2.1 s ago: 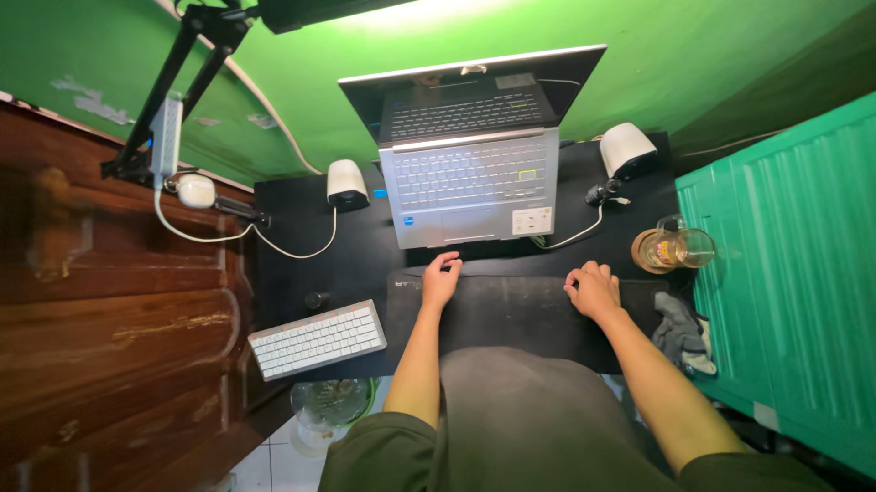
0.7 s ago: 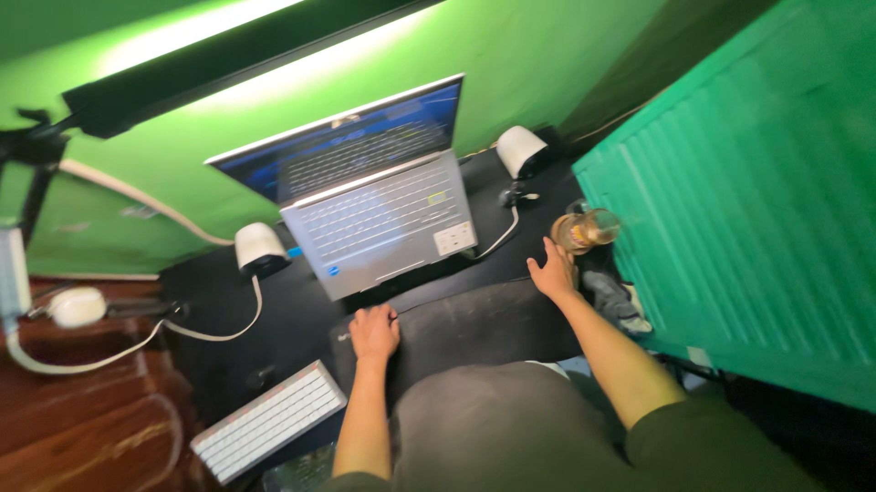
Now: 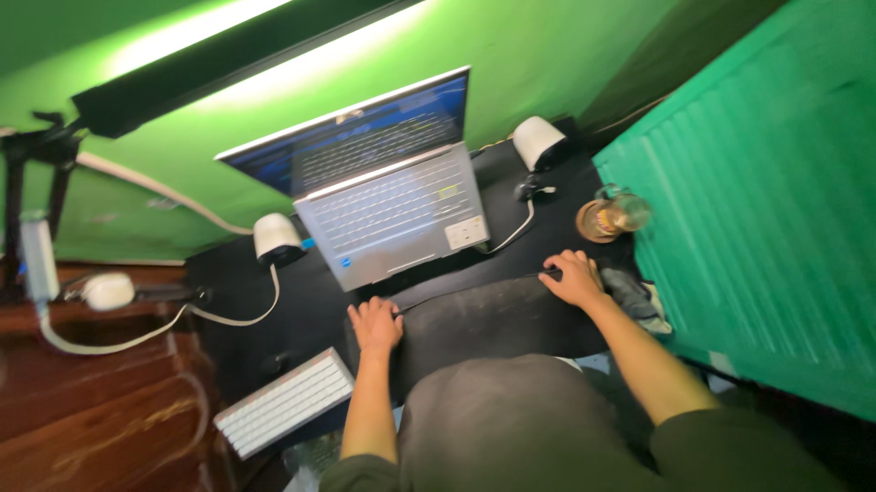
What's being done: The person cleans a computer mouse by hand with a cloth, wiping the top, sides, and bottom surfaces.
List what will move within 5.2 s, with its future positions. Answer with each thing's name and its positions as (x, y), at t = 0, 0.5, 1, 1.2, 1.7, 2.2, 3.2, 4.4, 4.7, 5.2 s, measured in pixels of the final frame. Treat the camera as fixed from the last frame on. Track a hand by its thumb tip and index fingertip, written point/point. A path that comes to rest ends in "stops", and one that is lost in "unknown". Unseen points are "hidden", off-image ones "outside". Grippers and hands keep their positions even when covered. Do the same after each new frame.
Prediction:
black desk mat: (479, 325) (478, 326) (463, 322) (461, 316) (450, 313) (462, 310) (461, 308) (456, 299) (454, 294) (462, 292)
white USB cable: (517, 232) (517, 232) (517, 232) (517, 232) (517, 232) (533, 210) (444, 299) (473, 307) (473, 307) (456, 297)
left hand: (401, 318)/(394, 310) (396, 311)/(388, 307) (381, 306)/(375, 300) (371, 301)/(364, 297) (346, 307)/(343, 302) (398, 289)/(385, 291) (404, 289)/(391, 274) (381, 290)/(373, 276) (382, 288)/(365, 273) (438, 322)/(424, 309)
right hand: (539, 277)/(545, 265) (535, 277)/(539, 269) (524, 274)/(527, 266) (519, 261)/(521, 254) (516, 242)/(514, 236) (504, 245)/(505, 238) (463, 310)/(458, 307) (493, 249)/(490, 229) (492, 241)/(492, 228) (473, 313)/(477, 309)

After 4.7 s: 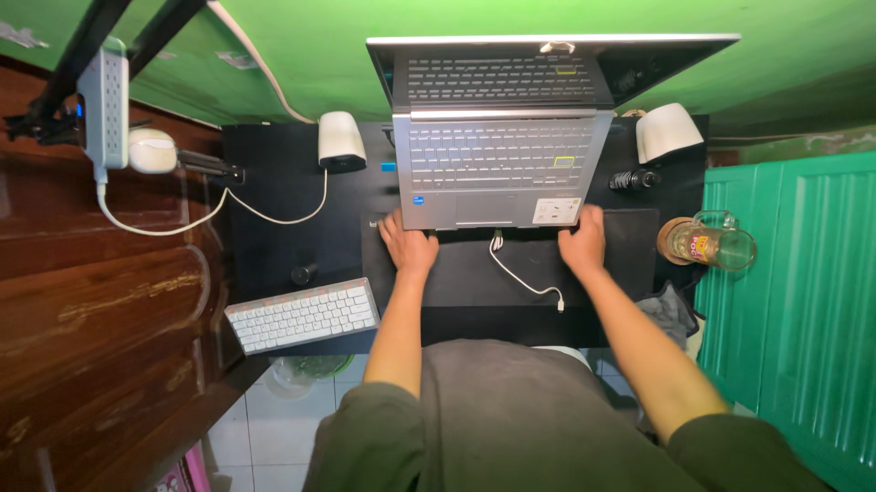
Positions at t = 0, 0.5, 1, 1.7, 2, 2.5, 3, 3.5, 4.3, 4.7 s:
white compact keyboard: (301, 316) (301, 316) (301, 316) (301, 316) (307, 321) (371, 333) (456, 316) (471, 308) stops
white USB cable: (520, 282) (505, 268) (494, 298) (482, 280) (481, 280) (471, 278) (486, 283) (508, 285) stops
left hand: (430, 232)/(417, 210) (479, 287)/(468, 268) (472, 279)/(473, 291) (309, 285)/(285, 343) (314, 284)/(281, 350) (380, 326)/(340, 321) (466, 317)/(419, 294) (482, 311)/(436, 286) (479, 313)/(423, 297) (479, 313)/(425, 295)
right hand: (564, 223)/(569, 209) (523, 292)/(524, 287) (500, 336)/(498, 330) (461, 315)/(456, 312) (455, 310)/(451, 307) (446, 303)/(443, 303) (471, 307)/(470, 303) (484, 302)/(485, 297) (479, 311)/(483, 306) (479, 309)/(485, 305)

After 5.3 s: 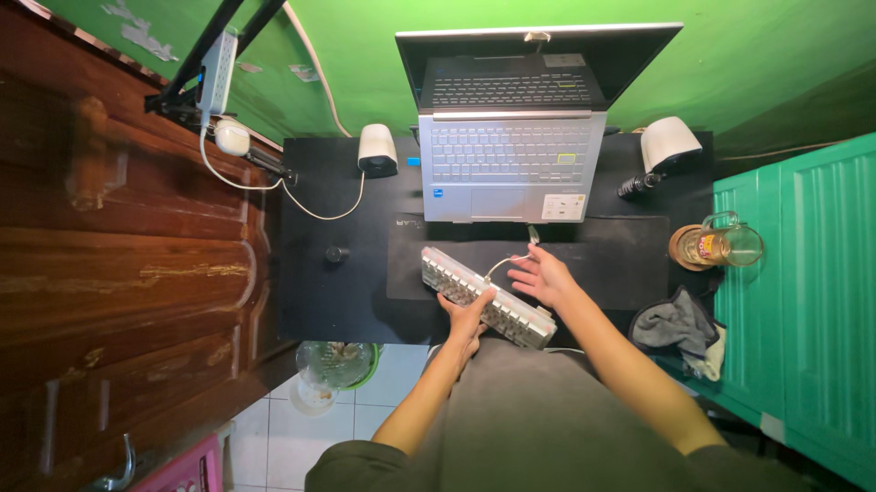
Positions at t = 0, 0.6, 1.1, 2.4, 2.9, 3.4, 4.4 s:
white compact keyboard: (487, 298) (486, 279) (486, 275) (489, 272) (498, 279) (501, 290) (501, 285)
white USB cable: (508, 258) (524, 244) (524, 244) (524, 244) (524, 244) (524, 244) (514, 248)
left hand: (492, 294)/(439, 293) (502, 260)/(438, 287) (477, 269)/(417, 272) (429, 225)/(435, 254) (424, 256)/(443, 256) (435, 265)/(452, 265) (455, 265)/(454, 270)
right hand: (530, 242)/(519, 250) (507, 246)/(507, 249) (512, 252)/(516, 259) (561, 247)/(549, 265) (577, 254)/(562, 249) (574, 247)/(562, 257) (528, 230)/(545, 225)

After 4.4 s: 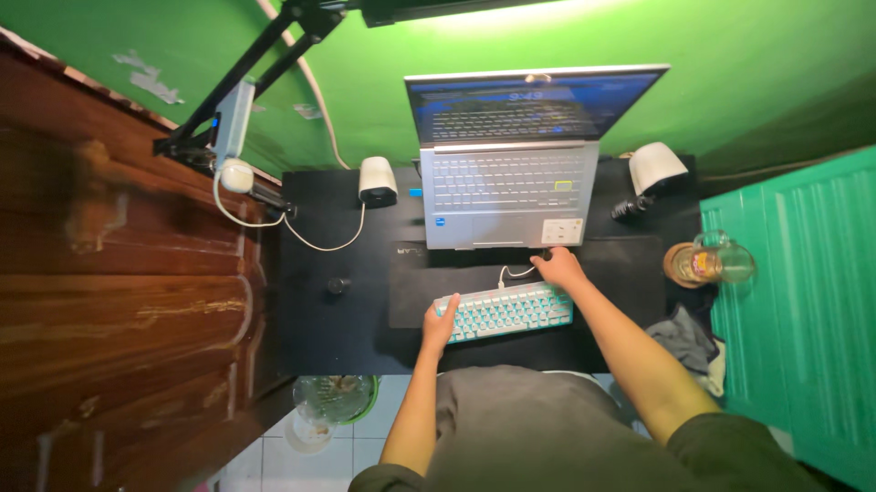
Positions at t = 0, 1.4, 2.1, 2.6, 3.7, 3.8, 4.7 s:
white compact keyboard: (505, 312) (510, 279) stops
left hand: (458, 293)/(456, 297) (459, 257)/(450, 262) (427, 242)/(426, 232) (437, 268)/(437, 262) (452, 259)/(452, 253) (452, 258)/(448, 251) (414, 278)/(389, 265)
right hand: (527, 255)/(544, 249) (560, 249)/(564, 247) (593, 232)/(577, 227) (611, 203)/(563, 216) (565, 254)/(569, 249) (566, 257)/(569, 251) (647, 295)/(675, 286)

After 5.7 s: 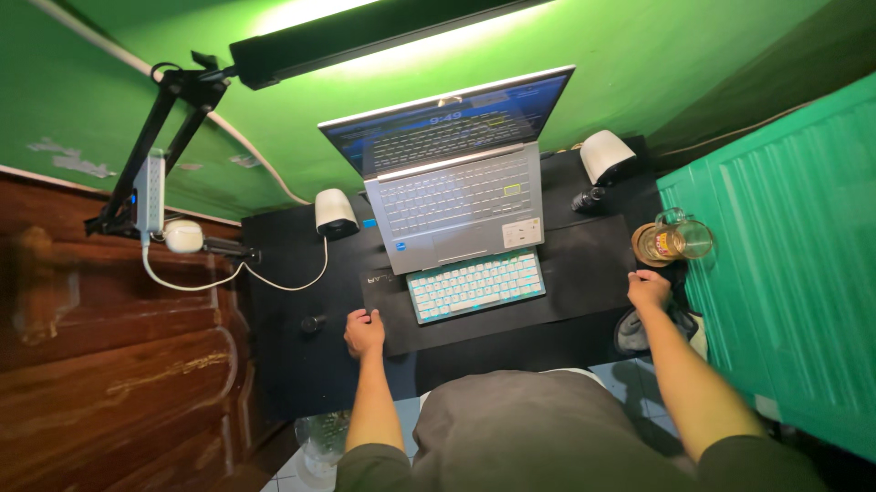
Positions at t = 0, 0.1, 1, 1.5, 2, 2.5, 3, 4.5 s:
left hand: (376, 305)/(361, 304) (376, 305)/(367, 307) (411, 280)/(410, 275) (414, 276)/(413, 273) (400, 271)/(392, 257) (394, 267)/(416, 264) (411, 281)/(417, 271) (430, 308)/(406, 297)
right hand: (627, 266)/(634, 265) (628, 267)/(634, 267) (549, 262)/(546, 258) (533, 262)/(533, 257) (544, 239)/(543, 222) (544, 246)/(537, 249) (540, 266)/(545, 260) (533, 290)/(542, 269)

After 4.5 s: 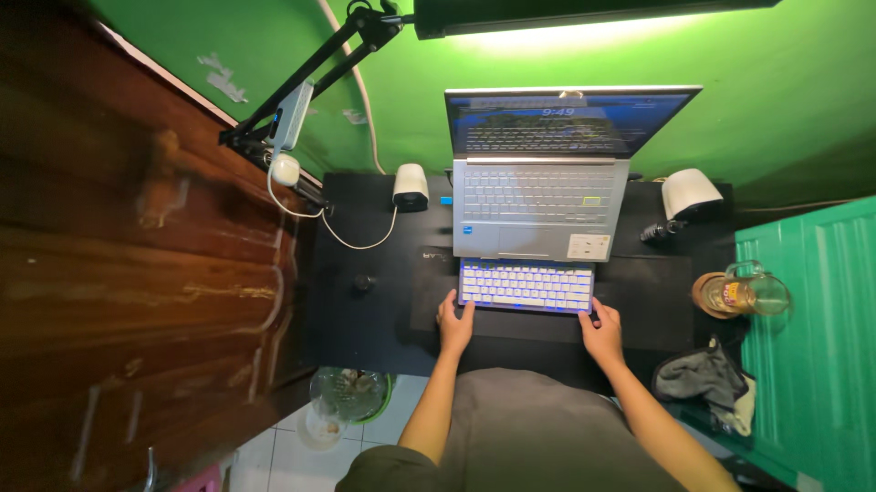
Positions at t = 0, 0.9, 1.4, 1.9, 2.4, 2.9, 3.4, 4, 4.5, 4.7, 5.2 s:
grey and cream cloth: (705, 385) (705, 385) (669, 394) (648, 346) (580, 351) (591, 349) (477, 345) (326, 393) (311, 361) (309, 387) (336, 284)
left hand: (473, 295)/(452, 281) (477, 334)/(437, 300) (478, 332)/(436, 297) (470, 349)/(438, 304) (453, 358)/(438, 312) (428, 382)/(397, 347) (384, 386)/(382, 370) (303, 404)/(306, 393) (306, 413)/(310, 403) (292, 413)/(296, 406) (295, 412)/(301, 406)
right hand: (576, 305)/(589, 288) (613, 319)/(615, 310) (664, 363)/(683, 350) (648, 335)/(667, 327) (590, 348)/(599, 335) (572, 356)/(597, 338) (459, 360)/(473, 339) (304, 396)/(300, 387) (312, 378)/(303, 368) (295, 373)/(283, 364) (321, 315)/(318, 285)

